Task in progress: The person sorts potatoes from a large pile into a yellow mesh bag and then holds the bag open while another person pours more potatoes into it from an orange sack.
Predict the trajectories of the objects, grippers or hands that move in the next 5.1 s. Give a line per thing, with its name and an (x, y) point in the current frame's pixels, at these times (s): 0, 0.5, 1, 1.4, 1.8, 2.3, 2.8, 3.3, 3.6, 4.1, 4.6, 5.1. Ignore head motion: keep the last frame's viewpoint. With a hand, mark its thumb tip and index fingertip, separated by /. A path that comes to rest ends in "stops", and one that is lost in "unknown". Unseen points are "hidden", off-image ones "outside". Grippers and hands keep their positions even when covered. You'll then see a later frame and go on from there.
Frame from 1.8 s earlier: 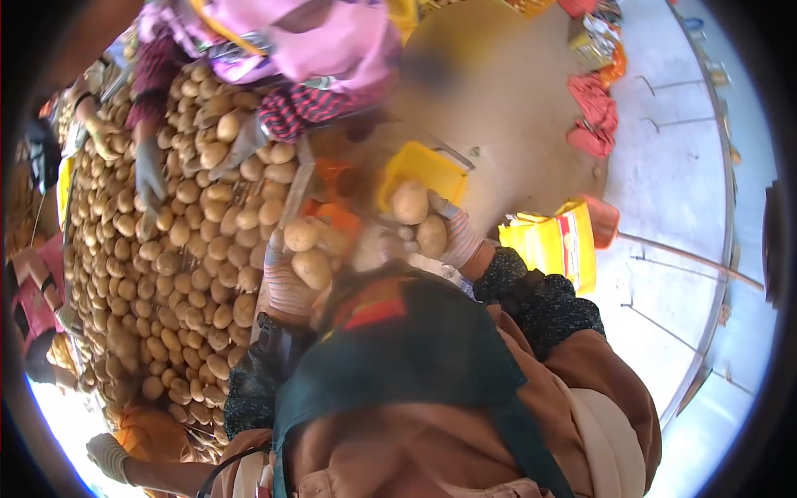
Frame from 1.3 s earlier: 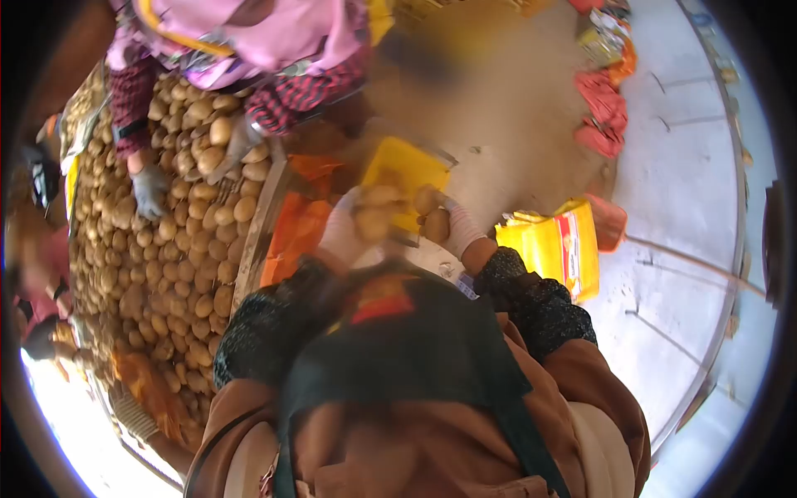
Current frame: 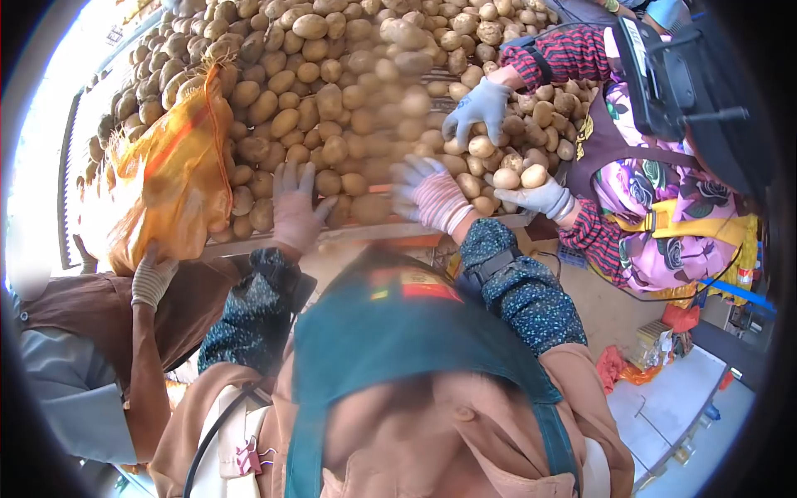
handful of potatoes: hidden hidden hidden hidden (340, 215) (350, 223) (351, 213) (369, 210) (374, 205) (399, 199) (444, 151) (443, 199)
handful of potatoes: hidden hidden hidden hidden hidden hidden hidden hidden hidden (442, 181) (475, 184) (457, 219)
left hand: (331, 201)/(311, 163) (348, 164)/(329, 130) (354, 231)/(343, 215) (356, 223)/(347, 188) (340, 188)/(357, 195) (363, 197)/(371, 204) (362, 193)/(366, 199) (371, 180)/(393, 190) (374, 167)/(404, 183) (406, 167)/(418, 187) (436, 162)/(453, 149) (440, 227)/(450, 196)
right hand: (401, 205)/(398, 189) (412, 220)/(405, 193) (418, 213)/(407, 195) (437, 186)/(435, 158) (456, 214)/(486, 179) (439, 188)/(446, 166) (401, 204)/(404, 187) (399, 209)/(403, 193) (440, 185)/(442, 174) (436, 192)/(450, 179) (479, 175)/(468, 159) (468, 202)/(454, 195)

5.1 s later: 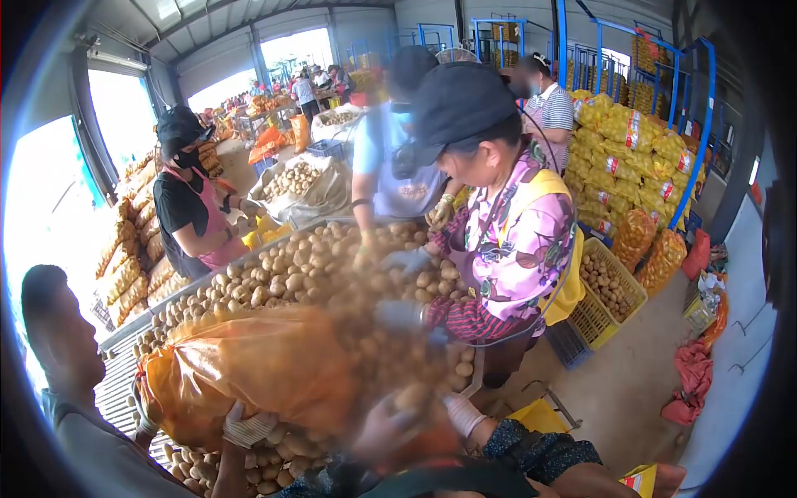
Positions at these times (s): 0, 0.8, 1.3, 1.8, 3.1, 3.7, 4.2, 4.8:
handful of potatoes: (411, 398) (460, 403) (478, 426) hidden hidden hidden hidden hidden
handful of potatoes: (440, 403) (494, 425) (517, 438) hidden hidden hidden hidden hidden
orange mesh sack: (247, 371) (247, 371) (247, 371) (247, 371) (224, 327) (253, 317) (220, 346) (189, 338)
left hand: (419, 415)/(416, 393) (461, 418)/(458, 396) (484, 417)/(486, 412) (434, 418)/(424, 406) (267, 305)/(239, 290) (257, 267)/(253, 269) (235, 281)/(240, 279) (129, 275)/(132, 273)
right hand: (437, 388)/(427, 391) (493, 397)/(473, 409) (521, 438)/(515, 429) (513, 415)/(513, 403) (451, 376)/(454, 371) stops

